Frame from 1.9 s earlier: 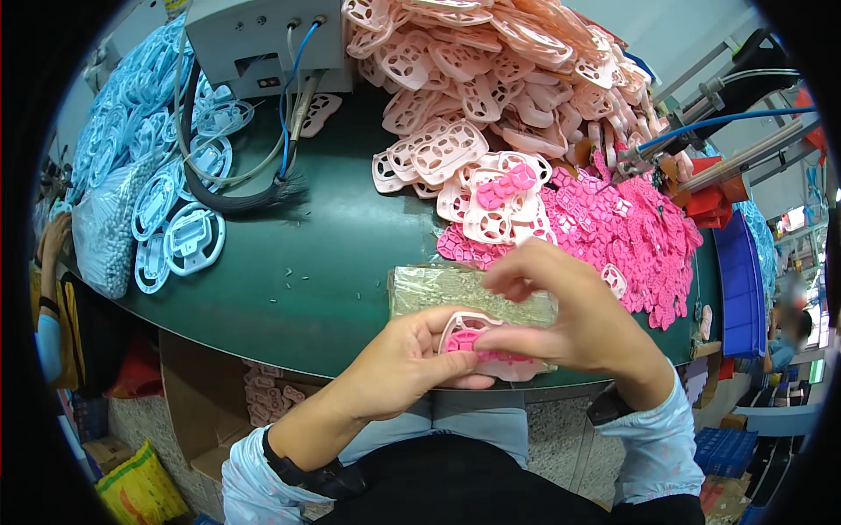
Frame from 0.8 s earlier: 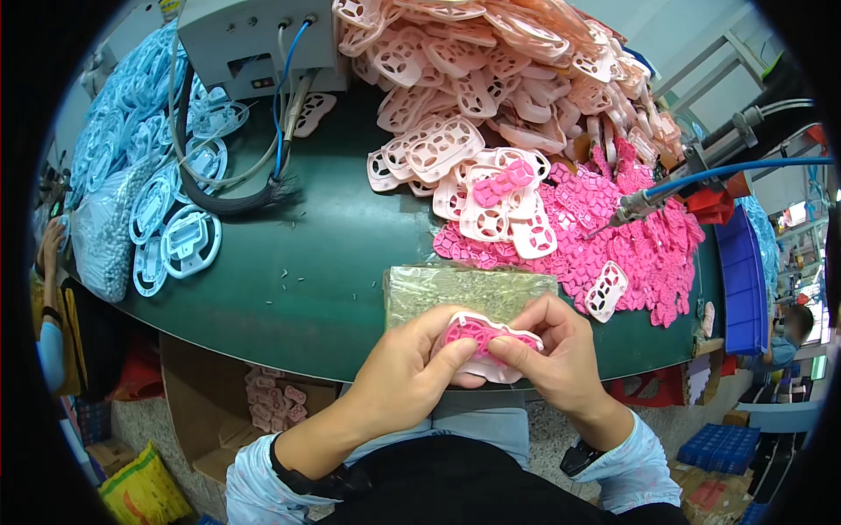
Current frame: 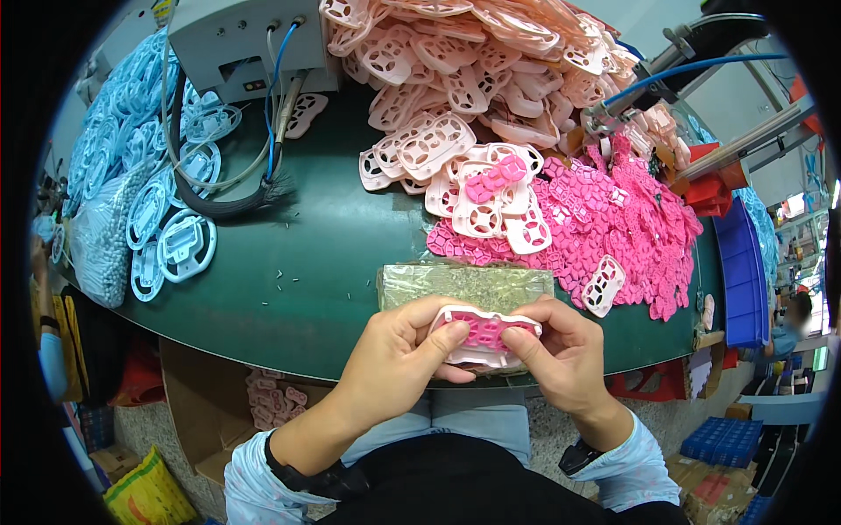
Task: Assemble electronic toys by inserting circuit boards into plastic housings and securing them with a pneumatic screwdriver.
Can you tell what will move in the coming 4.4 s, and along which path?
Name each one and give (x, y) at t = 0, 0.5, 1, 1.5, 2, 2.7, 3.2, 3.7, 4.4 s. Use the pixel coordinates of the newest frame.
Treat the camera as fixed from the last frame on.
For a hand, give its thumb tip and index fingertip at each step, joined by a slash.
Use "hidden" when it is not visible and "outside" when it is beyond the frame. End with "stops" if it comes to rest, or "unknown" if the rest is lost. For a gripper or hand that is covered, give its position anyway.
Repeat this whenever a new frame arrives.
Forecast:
pale pink front shell with bright pink buttons: (484, 337) (483, 326) (543, 302) (521, 328) (467, 339) (450, 344) (477, 361) (459, 358) (458, 336)
pale pink back shell with circuit board: hidden hidden (462, 347) (452, 350) (434, 340) (428, 340) (480, 364) (463, 365) (461, 343)
left hand: (468, 326)/(482, 315) (472, 325)/(482, 311) (445, 381)/(446, 302) (446, 389)/(438, 297) (457, 391)/(436, 295) (448, 374)/(433, 295) (465, 395)/(471, 339) (451, 390)/(457, 335) (455, 372)/(448, 321)
right hand: (506, 335)/(504, 320) (520, 380)/(522, 278) (557, 331)/(542, 260) (544, 353)/(513, 281) (474, 384)/(471, 319) (465, 362)/(462, 328) (510, 255)/(477, 299) (560, 269)/(496, 299) (556, 232)/(499, 261)

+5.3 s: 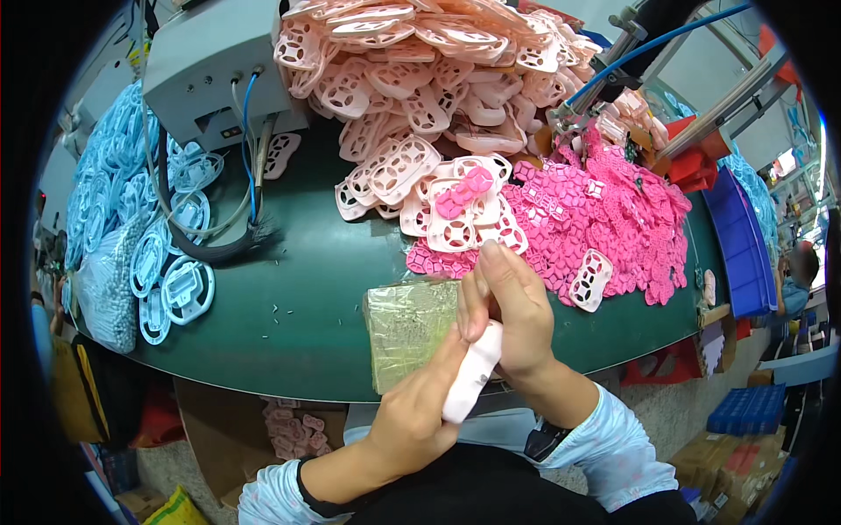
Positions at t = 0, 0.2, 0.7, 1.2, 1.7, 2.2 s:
pale pink front shell with bright pink buttons: (472, 370) (435, 346) (456, 349) (454, 343) (445, 343) (452, 344)
pale pink back shell with circuit board: (477, 373) (436, 371) (455, 345) (454, 339) (445, 339) (452, 341)
pneumatic screwdriver with blue hose: (631, 42) (631, 42) (631, 42) (665, 72) (619, 338) (509, 362)
left hand: (452, 396)/(465, 333) (423, 340)/(419, 307) (444, 373)/(444, 332) (453, 357)/(446, 314) (489, 411)/(472, 329) (469, 391)/(465, 333)
right hand: (496, 243)/(472, 286) (476, 346)/(473, 291) (470, 360)/(466, 328) (701, 81)/(671, 57) (782, 329)/(766, 322) (734, 349)/(711, 361)

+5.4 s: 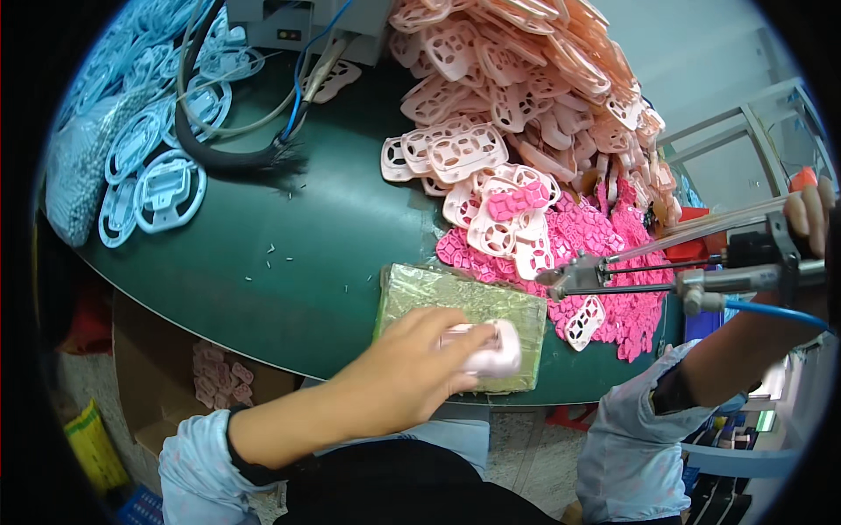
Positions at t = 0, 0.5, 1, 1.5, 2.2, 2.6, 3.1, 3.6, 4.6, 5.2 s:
pale pink front shell with bright pink buttons: (481, 350) (487, 378) hidden hidden hidden hidden hidden hidden hidden hidden
pale pink back shell with circuit board: (481, 346) (487, 374) hidden hidden hidden hidden hidden hidden hidden hidden
pneumatic screwdriver with blue hose: (749, 256) (747, 214) (731, 132) stops
green circuit board with wires: hidden hidden hidden hidden (670, 234) (696, 304) (597, 404) (510, 340) (427, 295) (439, 329)
pale pink back shell: hidden hidden hidden hidden hidden (648, 281) (569, 317) (460, 355) (456, 357) (461, 385)
left hand: (464, 378)/(485, 327) (477, 403)/(499, 349) (331, 461)/(360, 427) (355, 420)/(360, 399) (379, 405)/(384, 393) (465, 418)/(478, 366) (526, 406)/(524, 366) (451, 360)/(453, 280) (424, 318)/(423, 298) (433, 347)/(429, 331)

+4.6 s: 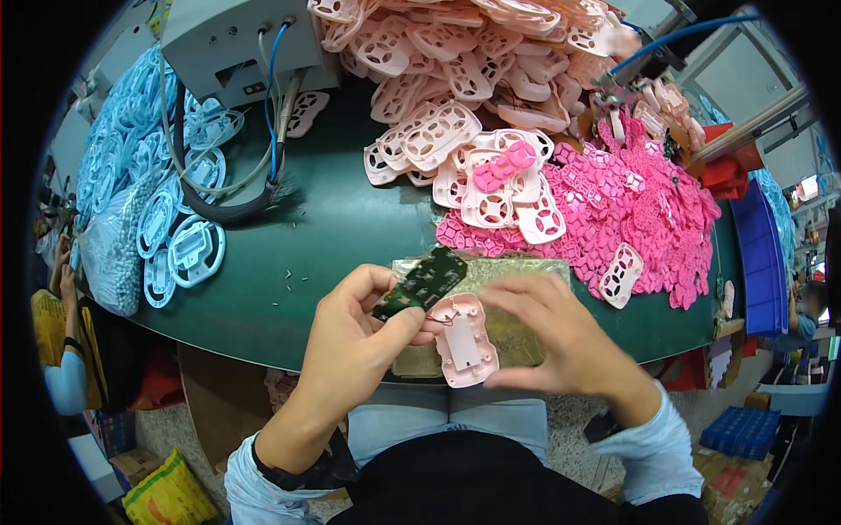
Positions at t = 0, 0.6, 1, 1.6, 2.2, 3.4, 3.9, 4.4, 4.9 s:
green circuit board with wires: (420, 285) (447, 315) (457, 299) (483, 347) (506, 389) (521, 405) (520, 402) (509, 377) (497, 351)
pale pink back shell: (463, 340) (485, 367) (478, 348) (488, 342) (499, 345) (501, 347) (501, 345) (505, 347) (497, 355)
left hand: (421, 307)/(419, 288) (444, 333)/(439, 319) (454, 321)/(445, 301) (464, 365)/(479, 347) (474, 388)/(495, 370) (490, 404)/(507, 383) (490, 398)/(507, 380) (483, 400)/(513, 360) (476, 390)/(500, 359)
right hand: (489, 377)/(486, 294) (486, 395)/(486, 321) (475, 363)/(493, 298) (513, 358)/(512, 348) (531, 369)/(533, 358) (550, 392)/(543, 377) (546, 400)/(543, 384) (539, 388)/(533, 366) (524, 353)/(514, 328)

